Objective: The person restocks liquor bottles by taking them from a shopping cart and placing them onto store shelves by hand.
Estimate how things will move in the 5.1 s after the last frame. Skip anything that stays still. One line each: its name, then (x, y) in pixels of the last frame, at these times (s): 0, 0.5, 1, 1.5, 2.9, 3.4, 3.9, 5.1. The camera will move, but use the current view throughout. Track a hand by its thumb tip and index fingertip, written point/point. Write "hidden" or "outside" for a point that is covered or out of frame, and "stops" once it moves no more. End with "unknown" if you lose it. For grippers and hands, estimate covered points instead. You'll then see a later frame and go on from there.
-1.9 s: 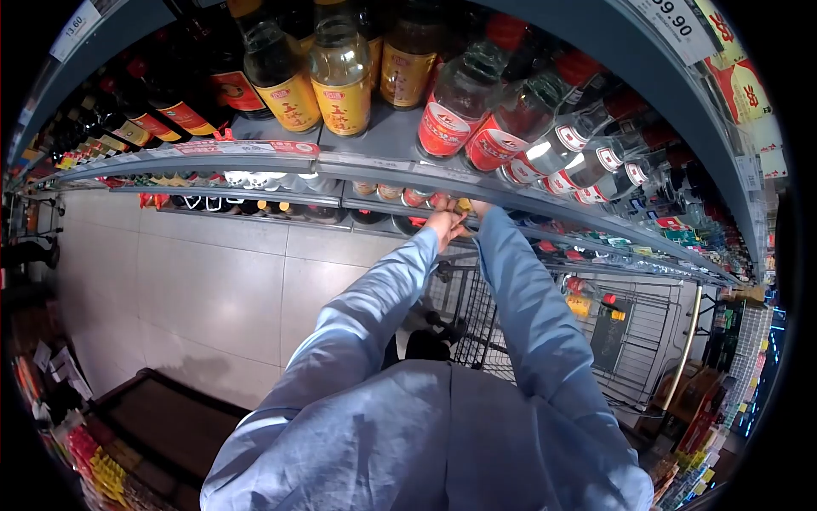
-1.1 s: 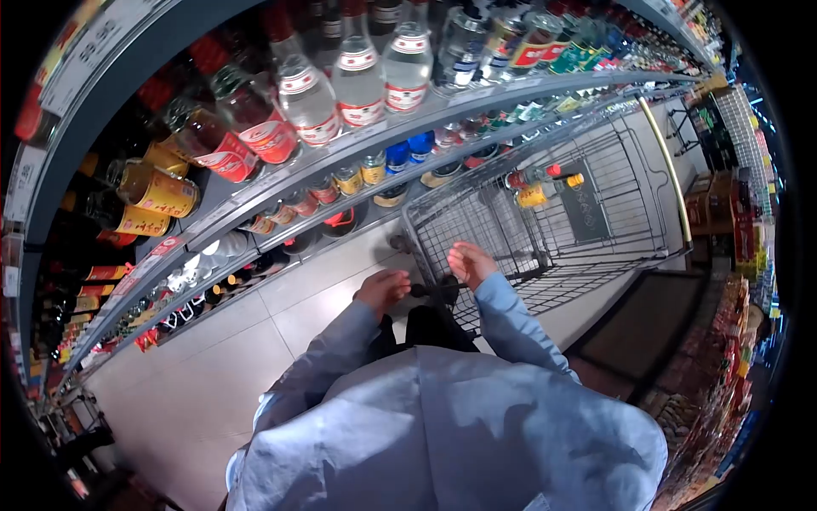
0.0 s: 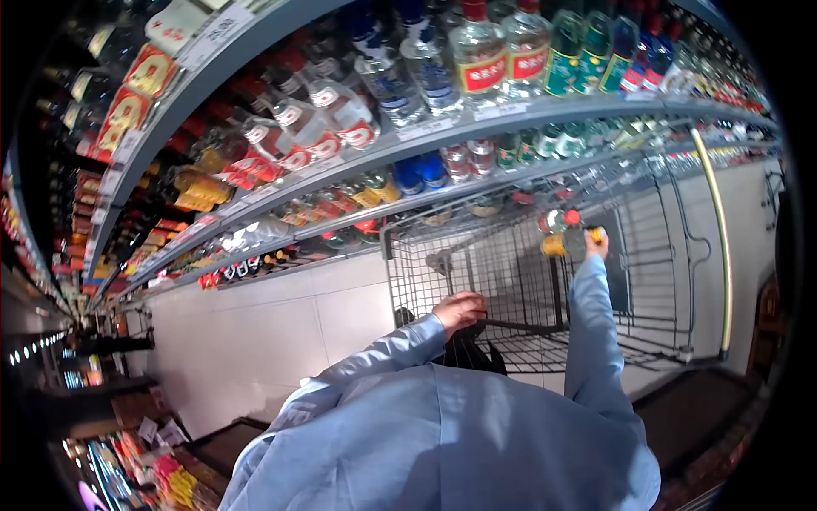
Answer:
large yellow-label liquor bottle: (568, 241) (551, 267) (460, 311) (270, 298) (192, 196) (202, 189) (212, 179) (191, 186)
left hand: (479, 302)/(483, 299) (474, 297)/(480, 298) (420, 301)/(448, 308) (234, 328)/(255, 310) (188, 220)/(196, 201) (198, 218)/(207, 199) (200, 215)/(211, 197) (186, 216)/(184, 201)
right hand: (583, 229)/(596, 227) (544, 259)/(550, 257) (454, 283)/(457, 287) (224, 245)/(232, 262) (143, 208)/(146, 210) (157, 187)/(159, 187) (172, 157)/(175, 142) (162, 165)/(161, 155)

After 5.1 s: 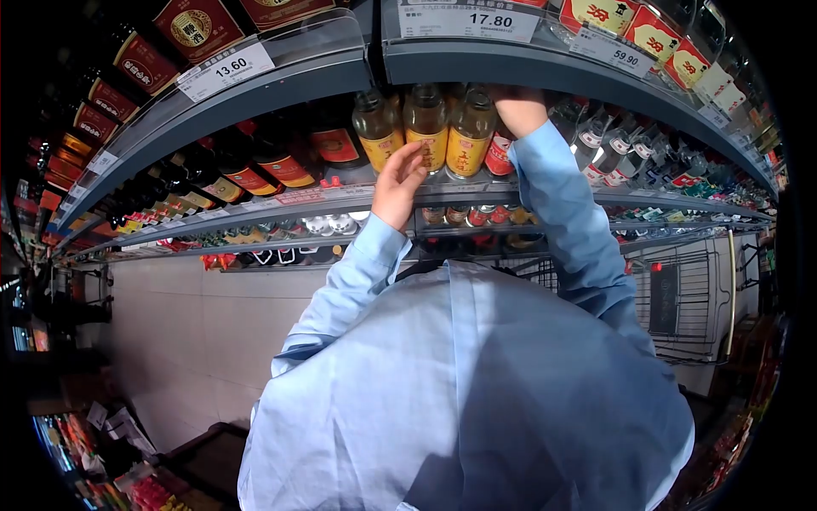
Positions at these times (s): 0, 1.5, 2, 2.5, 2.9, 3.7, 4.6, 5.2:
large yellow-label liquor bottle: (470, 134) (460, 141) (454, 145) (454, 147) (454, 146) (468, 134) stops
left hand: (423, 172)/(418, 146) (358, 156)/(340, 134) (396, 150)/(350, 132) (395, 155)/(352, 133) (395, 155)/(352, 134) (354, 223)/(353, 212) (506, 281)/(513, 274) (610, 368)/(613, 363)
right hand: (479, 76)/(484, 62) (446, 99)/(454, 71) (422, 77)/(423, 66) (427, 84)/(428, 74) (426, 86)/(426, 74) (434, 190)/(436, 183) (543, 293)/(545, 292) (621, 374)/(619, 384)

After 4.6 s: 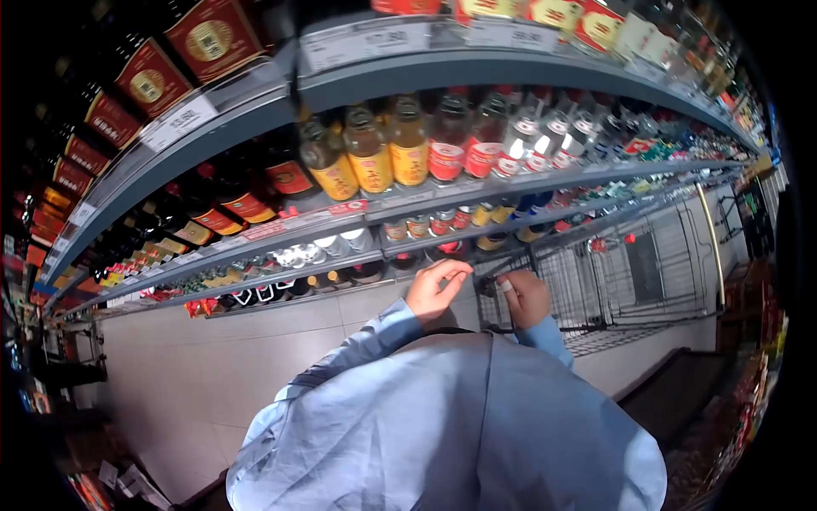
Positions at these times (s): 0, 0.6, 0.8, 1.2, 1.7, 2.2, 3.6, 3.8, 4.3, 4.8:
clear red-label liquor bottle: (610, 243) (610, 243) (610, 243) (610, 243) (610, 243) (613, 243) (692, 290) (680, 306) (661, 326) (633, 339)
left hand: (463, 276)/(468, 269) (594, 342)/(597, 337) (587, 333)/(589, 329) (595, 314)/(598, 311) (621, 294)/(619, 293) (629, 293)/(626, 290) (635, 283)/(630, 279) (672, 315)/(672, 304) (660, 359)/(657, 337) (625, 372)/(631, 358)
right hand: (502, 281)/(504, 280) (608, 347)/(609, 357) (611, 336)/(608, 346) (599, 317)/(599, 326) (618, 297)/(612, 304) (620, 247)/(624, 239) (715, 252)/(708, 263) (721, 259)/(713, 271) (694, 256)/(691, 270) (667, 269)/(664, 284)

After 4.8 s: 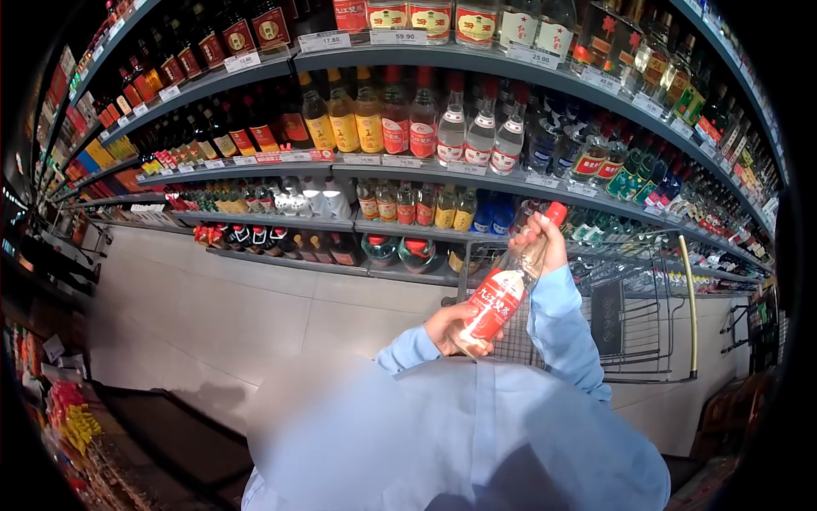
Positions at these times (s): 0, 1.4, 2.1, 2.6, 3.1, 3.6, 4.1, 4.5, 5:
clear red-label liquor bottle: (503, 291) (513, 302) (541, 314) (551, 320) (521, 295) (368, 219) (295, 144) outside outside
left hand: (475, 308)/(499, 314) (488, 313)/(504, 320) (525, 323)/(537, 332) (543, 343)/(547, 323) (505, 315)/(516, 300) (340, 235)/(372, 226) (270, 176)/(316, 150) (262, 31)/outside (303, 9)/outside
right hand: (542, 213)/(539, 230) (562, 233)/(553, 251) (574, 256)/(570, 268) (583, 258)/(579, 273) (554, 232)/(552, 247) (414, 163)/(411, 173) (323, 73)/(324, 85) outside outside

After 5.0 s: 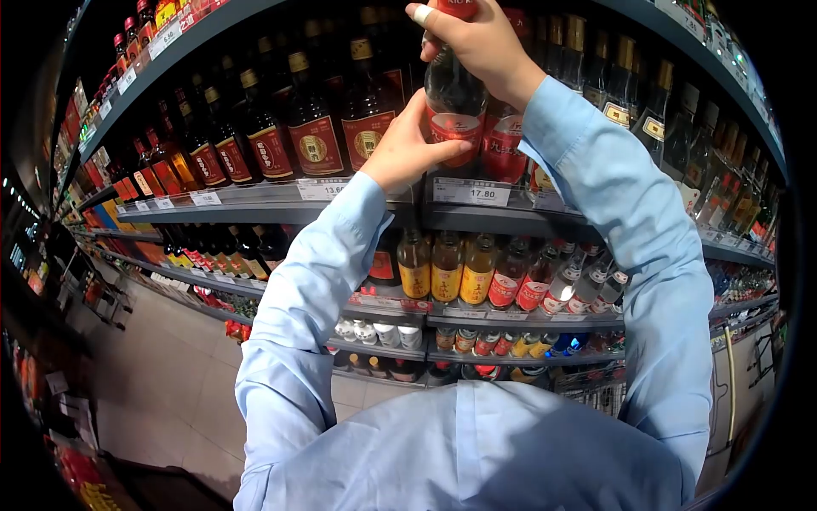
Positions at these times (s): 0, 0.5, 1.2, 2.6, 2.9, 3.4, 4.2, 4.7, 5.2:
clear red-label liquor bottle: (454, 102) (458, 114) (463, 116) (458, 110) (459, 111) (459, 110) (466, 147) stops
left hand: (469, 145)/(453, 100) (467, 152)/(454, 120) (471, 152)/(457, 126) (465, 146)/(458, 126) (462, 144)/(461, 126) (463, 147)/(458, 125) (439, 347)/(446, 347) (472, 394)/(479, 394) (461, 399)/(468, 399)
right hand: (414, 6)/(431, 26) (419, 24)/outside (445, 33)/outside (516, 38)/(504, 4) (517, 38)/(506, 5) (521, 43)/(510, 8) (547, 353)/(534, 361) (518, 403)/(507, 405) (525, 404)/(517, 411)

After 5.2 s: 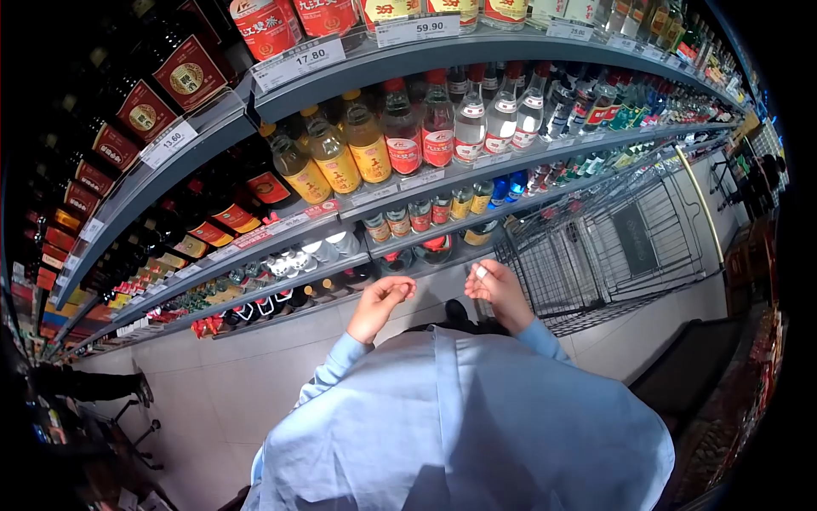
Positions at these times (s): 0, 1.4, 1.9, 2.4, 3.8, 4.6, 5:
red-label bottle of pale liquor: (438, 128) (439, 128) (441, 129) (445, 131) (431, 226) (430, 244) (428, 249)
left hand: (405, 287)/(413, 284) (417, 232)/(420, 227) (413, 241)/(419, 236) (419, 244)/(426, 238) (391, 252)/(435, 255) (376, 254)/(427, 261) (381, 257)/(422, 263)
right hand: (477, 267)/(472, 277) (414, 79)/(420, 63) (421, 78)/(424, 71) (430, 95)/(433, 104) (424, 125)/(411, 129) (439, 140)/(439, 152) (436, 147)/(430, 157)

